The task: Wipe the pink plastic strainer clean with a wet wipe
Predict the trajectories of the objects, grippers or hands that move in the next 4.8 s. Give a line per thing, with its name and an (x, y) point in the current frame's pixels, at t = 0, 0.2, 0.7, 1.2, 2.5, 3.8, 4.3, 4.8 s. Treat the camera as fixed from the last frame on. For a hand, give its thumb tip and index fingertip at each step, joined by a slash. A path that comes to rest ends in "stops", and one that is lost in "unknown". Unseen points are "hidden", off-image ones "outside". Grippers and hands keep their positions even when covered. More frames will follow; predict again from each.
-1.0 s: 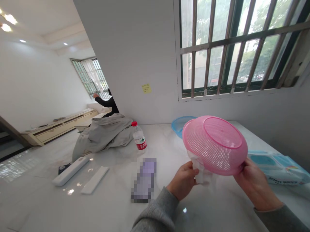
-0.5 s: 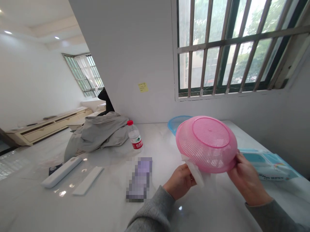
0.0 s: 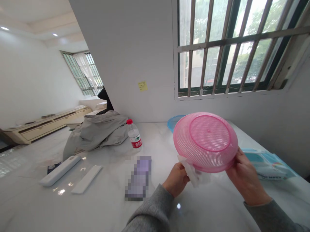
pink plastic strainer: (206, 142) (204, 143) (215, 138) (185, 154) (197, 155) (186, 157) (183, 146) (192, 143)
white wet wipe: (192, 171) (190, 172) (182, 163) hidden (187, 152) hidden (182, 171) (184, 169)
left hand: (198, 172)/(199, 169) (197, 167)/(197, 166) (183, 155)/(187, 154) (176, 151)/(184, 152) (200, 177)/(194, 154) (188, 156)/(195, 162) (182, 157)/(198, 154) (181, 151)/(197, 152)
right hand: (231, 145)/(232, 141) (229, 146)/(230, 143) (244, 143)/(243, 138) (208, 179)/(200, 173) (202, 180)/(200, 178) (209, 202)/(194, 185) (197, 176)/(190, 169) (196, 173)/(190, 163)

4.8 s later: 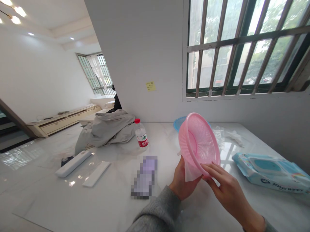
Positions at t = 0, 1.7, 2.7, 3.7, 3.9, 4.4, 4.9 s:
pink plastic strainer: (200, 145) (199, 163) (201, 161) (201, 161) (202, 161) (202, 160) (194, 155)
white wet wipe: (191, 171) (174, 155) (171, 155) (178, 158) (178, 158) (188, 170) (199, 183)
left hand: (188, 152)/(205, 155) (175, 150)/(181, 149) (170, 150)/(175, 146) (189, 168)/(173, 142) (190, 166)/(173, 143) (173, 150)/(181, 146) (197, 158)/(212, 164)
right hand: (204, 176)/(198, 166) (224, 189)/(217, 198) (230, 172)/(218, 173) (229, 172)/(219, 175) (230, 171)/(219, 174) (229, 174)/(217, 172) (213, 189)/(203, 177)

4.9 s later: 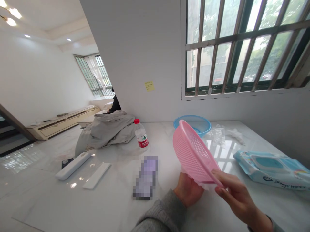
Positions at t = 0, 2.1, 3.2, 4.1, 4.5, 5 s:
pink plastic strainer: (195, 155) (203, 155) (205, 159) (206, 157) (206, 159) (203, 159)
white wet wipe: (201, 183) (166, 152) (184, 162) (188, 161) (192, 165) (196, 166)
left hand: (198, 157)/(214, 162) (170, 153)/(172, 144) (212, 185)/(181, 147) (199, 172)/(185, 147) (205, 176)/(191, 151) (211, 188)/(201, 155)
right hand: (215, 188)/(205, 176) (238, 168)/(228, 173) (234, 165)/(229, 180) (236, 163)/(228, 175) (234, 165)/(228, 177) (225, 168)/(231, 186)

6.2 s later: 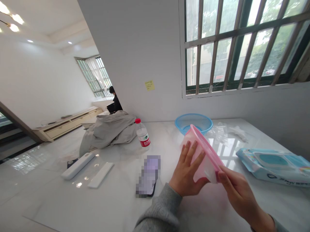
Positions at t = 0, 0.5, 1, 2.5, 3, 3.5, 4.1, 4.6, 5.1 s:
pink plastic strainer: (202, 155) (203, 156) (212, 158) (197, 161) (198, 149) (210, 152) (207, 154) stops
white wet wipe: (203, 165) (203, 166) (197, 168) hidden (191, 173) (196, 166) (191, 162) stops
left hand: (212, 183)/(204, 152) (219, 182)/(195, 147) (220, 187)/(192, 141) unknown
right hand: (217, 173)/(220, 185) (215, 173)/(220, 188) (209, 180)/(216, 190) (224, 211)/(210, 201) (209, 185)/(203, 176) (210, 182)/(210, 184) (208, 184)/(207, 186) (207, 182)/(205, 183) (203, 186)/(201, 185)

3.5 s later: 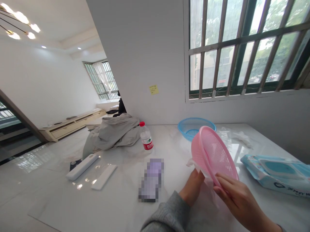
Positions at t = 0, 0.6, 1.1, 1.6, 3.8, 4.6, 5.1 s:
pink plastic strainer: (214, 157) (212, 159) (212, 160) (210, 160) (201, 171) (210, 167) (199, 158)
white wet wipe: (200, 171) (194, 167) (195, 167) (194, 169) (177, 154) (192, 173) (206, 191)
left hand: (207, 166)/(214, 163) (200, 163)/(210, 158) (195, 160)/(207, 159) (190, 156)/(205, 155) (179, 151)/(191, 158) unknown
right hand: (215, 188)/(215, 191) (213, 190)/(211, 192) (211, 188)/(209, 190) (208, 192)/(205, 190) (226, 202)/(209, 195) (233, 191)/(216, 184) (218, 199)/(210, 196)

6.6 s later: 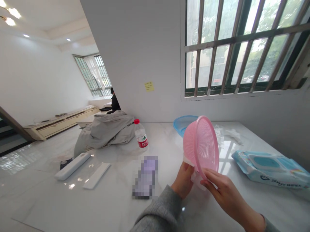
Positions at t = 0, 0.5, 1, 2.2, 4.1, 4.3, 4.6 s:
pink plastic strainer: (201, 148) (198, 154) (198, 152) (202, 152) (196, 168) (196, 161) (194, 152)
white wet wipe: (189, 166) (181, 157) (177, 157) hidden hidden (195, 194) (194, 188)
left hand: (195, 162)/(198, 151) (187, 156)/(185, 144) (177, 152)/(184, 147) unknown
right hand: (201, 180)/(195, 173) (198, 183)/(200, 188) (198, 181)/(195, 180) (201, 177)/(198, 177) (225, 204)/(212, 197) (225, 202)/(209, 193) (204, 186)/(197, 179)

